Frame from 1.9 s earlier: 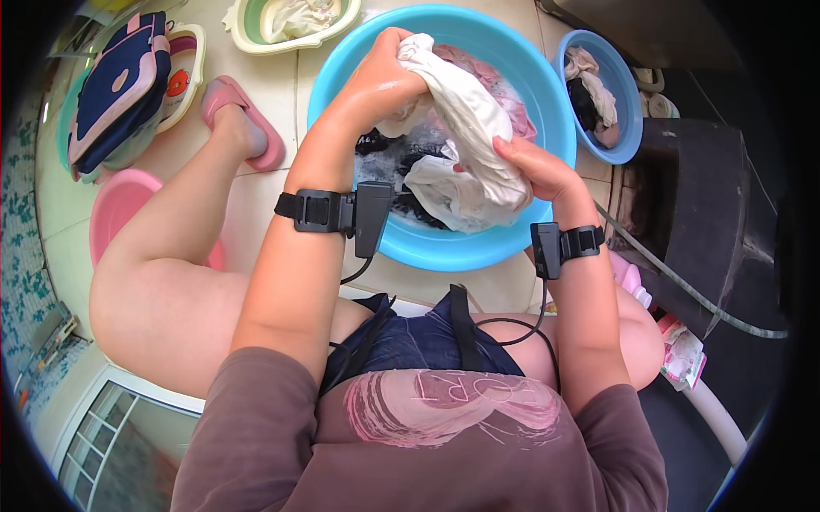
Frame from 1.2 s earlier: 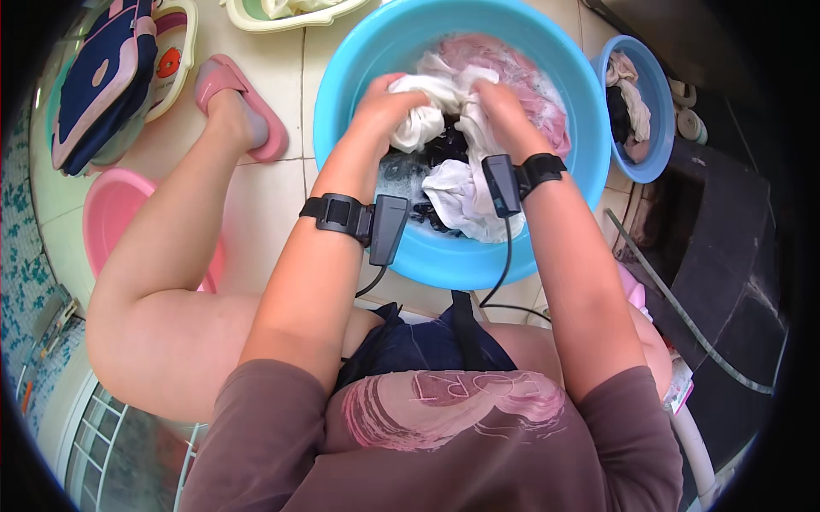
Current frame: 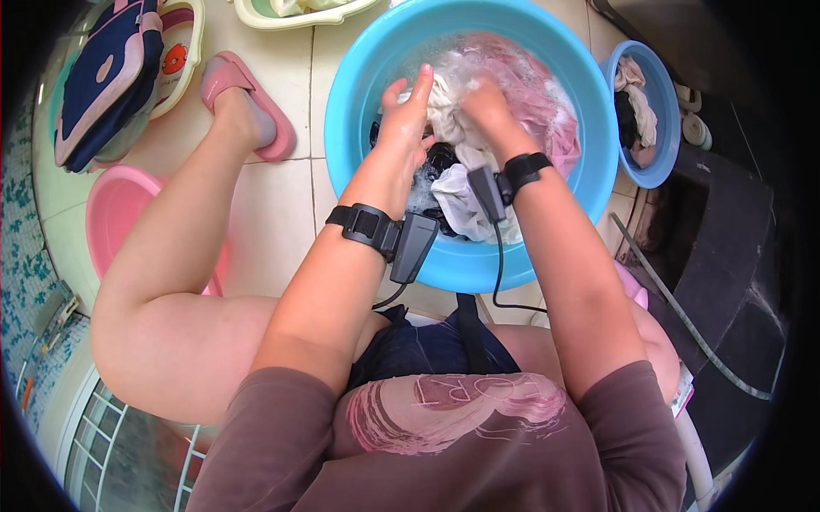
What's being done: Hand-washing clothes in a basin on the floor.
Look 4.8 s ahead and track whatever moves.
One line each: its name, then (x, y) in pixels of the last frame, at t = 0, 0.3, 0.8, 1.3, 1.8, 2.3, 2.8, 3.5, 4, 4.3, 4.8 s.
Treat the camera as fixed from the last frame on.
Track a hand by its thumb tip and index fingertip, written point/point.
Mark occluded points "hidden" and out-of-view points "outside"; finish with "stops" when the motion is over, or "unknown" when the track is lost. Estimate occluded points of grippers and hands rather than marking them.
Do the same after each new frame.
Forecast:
white garment: (456, 147) (446, 147) (459, 145) (454, 144) (444, 131) (445, 136) (482, 142) (462, 91) (475, 78) (474, 96) (591, 174)
left hand: (428, 63)/(405, 83) (420, 52)/(449, 64) (439, 63)/(444, 81) (405, 51)/(427, 80) (423, 70)/(441, 75) (405, 59)/(396, 73) (415, 44)/(408, 60) (403, 68)/(391, 75) (441, 95)/(421, 89) (436, 95)/(423, 108) (478, 42)/(532, 54)
right hand: (465, 94)/(464, 82) (430, 90)/(433, 78) (457, 90)/(469, 89) (452, 83)/(451, 80) (448, 85)/(452, 87) (423, 127)/(420, 98) (483, 125)/(483, 94) (471, 78)/(480, 47) (460, 110)/(453, 97) (506, 113)/(502, 83) (668, 213)/(691, 189)

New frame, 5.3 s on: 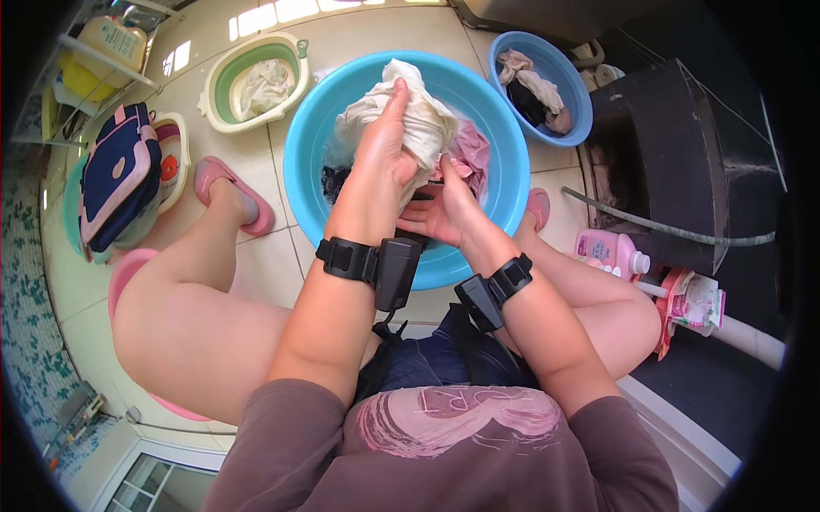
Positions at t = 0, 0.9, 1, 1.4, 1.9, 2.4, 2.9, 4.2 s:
white garment: (407, 125) (435, 149) (434, 157) (433, 157) (409, 143) (427, 176) (453, 116) (384, 147)
left hand: (384, 77)/(416, 82) (353, 99)/(417, 98) (365, 89)/(419, 93) (443, 116)/(431, 108) (418, 137)/(394, 106) (406, 114)/(402, 135) (368, 85)/(431, 78) (386, 117)/(355, 104)
right hand: (441, 151)/(417, 174) (483, 138)/(434, 129) (483, 151)/(434, 148) (426, 186)/(408, 159) (406, 182)/(411, 166) (442, 163)/(418, 170) (507, 106)/(461, 87) (380, 180)/(388, 159)

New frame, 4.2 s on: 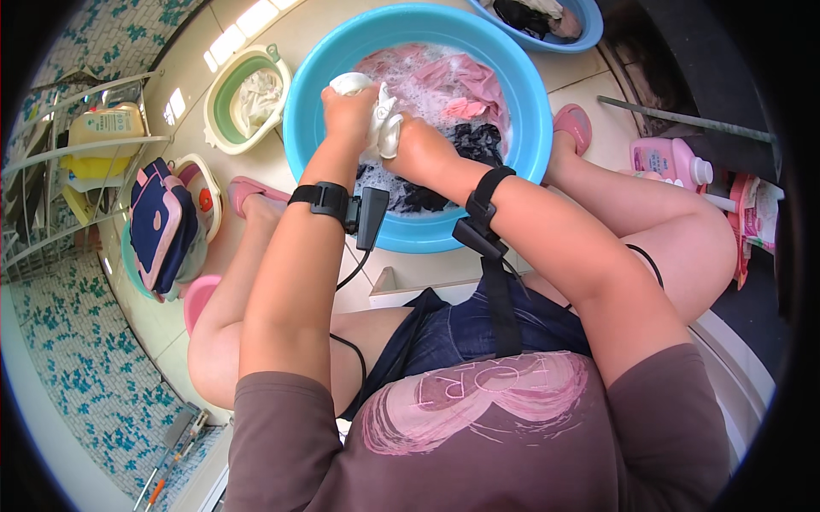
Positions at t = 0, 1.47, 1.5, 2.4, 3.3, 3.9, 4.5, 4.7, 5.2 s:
white garment: (378, 115) (372, 109) (373, 107) (507, 12) outside stops
black garment: (438, 173) (438, 173) (438, 173) (438, 173) (368, 153) (365, 136) (390, 132) (374, 112) (387, 129)
left hand: (373, 85)/(342, 83) (348, 53)/(367, 47) (354, 53)/(369, 49) (419, 79)/(374, 70) (345, 123)/(347, 115) (300, 98)/(296, 79) (412, 168)/(404, 132) (401, 155)/(391, 136) (344, 100)/(338, 99)
right hand: (388, 148)/(390, 124) (370, 153)/(354, 131) (367, 152)/(353, 128) (498, 39)/(510, 24) (426, 172)/(433, 152) (457, 108)/(456, 109) (471, 31)/(436, 32) outside (487, 28)/(470, 31)

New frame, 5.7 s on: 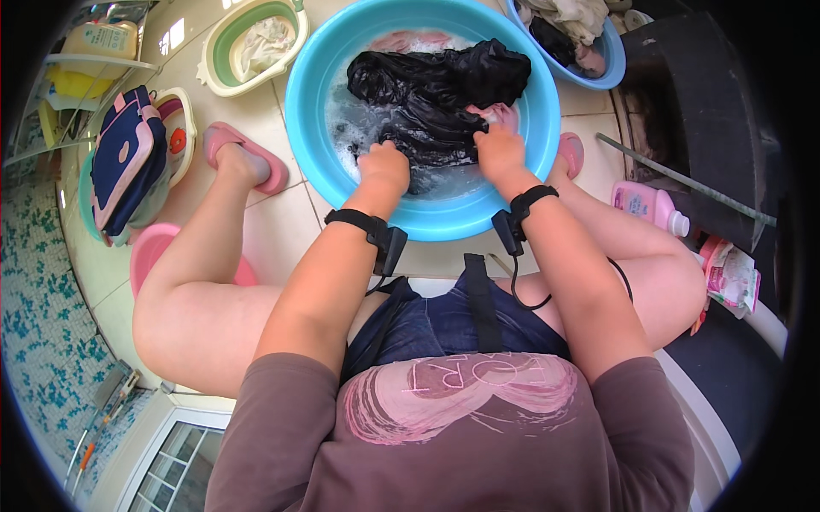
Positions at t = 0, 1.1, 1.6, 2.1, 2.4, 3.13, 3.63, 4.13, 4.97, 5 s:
black garment: (436, 100) (420, 98) (411, 99) (429, 79) (439, 72) outside outside (415, 100) (439, 143) (437, 140)
left hand: (391, 170)/(394, 164) (334, 95)/(330, 86) (311, 80)/(330, 69) (323, 48)/(306, 52) outside (473, 34)/outside outside (380, 22)/(370, 21) (400, 143)/(402, 63) (402, 151)/(409, 73)
right hand: (477, 155)/(482, 141) (520, 58)/(498, 55) (512, 65)/(511, 65) (481, 16)/(476, 13) (401, 34)/outside unknown

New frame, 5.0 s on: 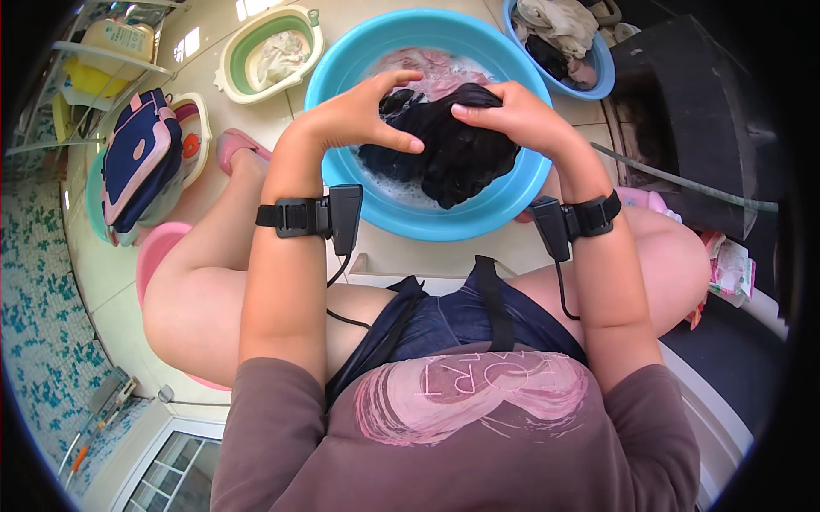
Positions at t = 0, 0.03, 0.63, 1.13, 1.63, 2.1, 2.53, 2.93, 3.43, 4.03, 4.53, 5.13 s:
black garment: (451, 143) (450, 140) (429, 101) (415, 129) (435, 129) (414, 136) (405, 127) (398, 129) (410, 144) (391, 128) (393, 144) (386, 123)
left hand: (416, 144)/(417, 73) (417, 152)/(422, 82) (335, 51)/(350, 32) (420, 74)/(404, 67) (400, 133)/(382, 109) (380, 114)/(368, 105) (383, 78)/(402, 82) (373, 84)/(380, 93) (357, 82)/(374, 107) (374, 82)/(390, 80) (355, 90)/(369, 109) (381, 83)/(397, 90)
right hand: (456, 120)/(457, 116) (455, 113)/(455, 110) (511, 93)/(504, 89) (412, 129)/(418, 79) (457, 90)/(464, 65) (438, 104)/(434, 80) (385, 89)/(406, 84) (388, 93)/(398, 90) (400, 104)/(395, 89) (389, 74)/(403, 82) (396, 115)/(379, 88) (392, 100)/(387, 94)

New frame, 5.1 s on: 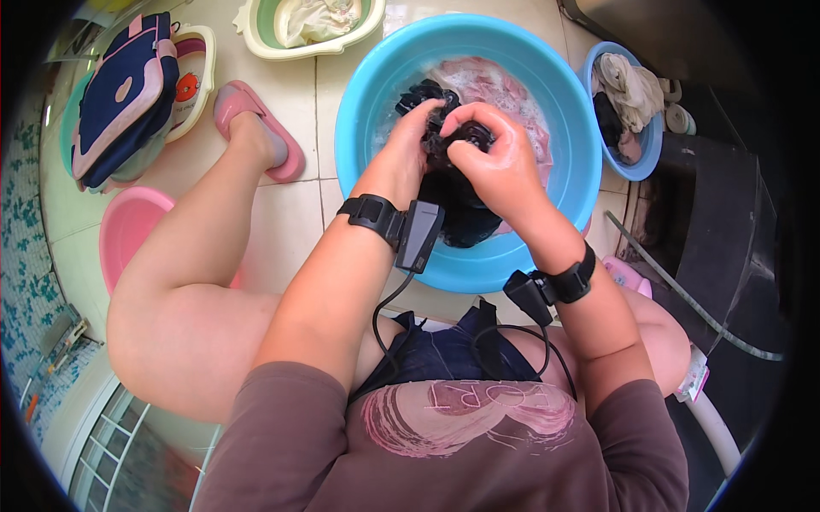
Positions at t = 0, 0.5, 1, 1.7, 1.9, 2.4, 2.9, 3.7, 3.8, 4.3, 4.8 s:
black garment: (451, 163) (451, 171) (443, 188) (501, 196) (468, 214) (464, 200) (476, 208) stops
pink garment: (500, 96) (500, 96) (500, 96) (500, 96) (500, 96) (500, 96) (516, 131) (579, 151) (571, 152) (548, 148) (541, 166)
left hand: (444, 92)/(456, 103) (432, 110)/(433, 104) (431, 154)/(413, 127) (464, 179)/(488, 140) (434, 205)/(437, 182) (425, 211)/(439, 167) (435, 199)/(433, 174) (565, 65)/(580, 66) (537, 57)/(561, 56) (403, 66)/(414, 49) (428, 51)/(427, 34)
right hand: (465, 133)/(459, 122) (463, 134)/(464, 126) (448, 168)/(440, 135) (552, 206)/(534, 150) (503, 226)/(513, 188) (477, 204)/(471, 185) (503, 161)/(509, 158) (529, 165)/(521, 137) (511, 170)/(506, 146) (604, 117)/(598, 121) (586, 153)/(587, 130)

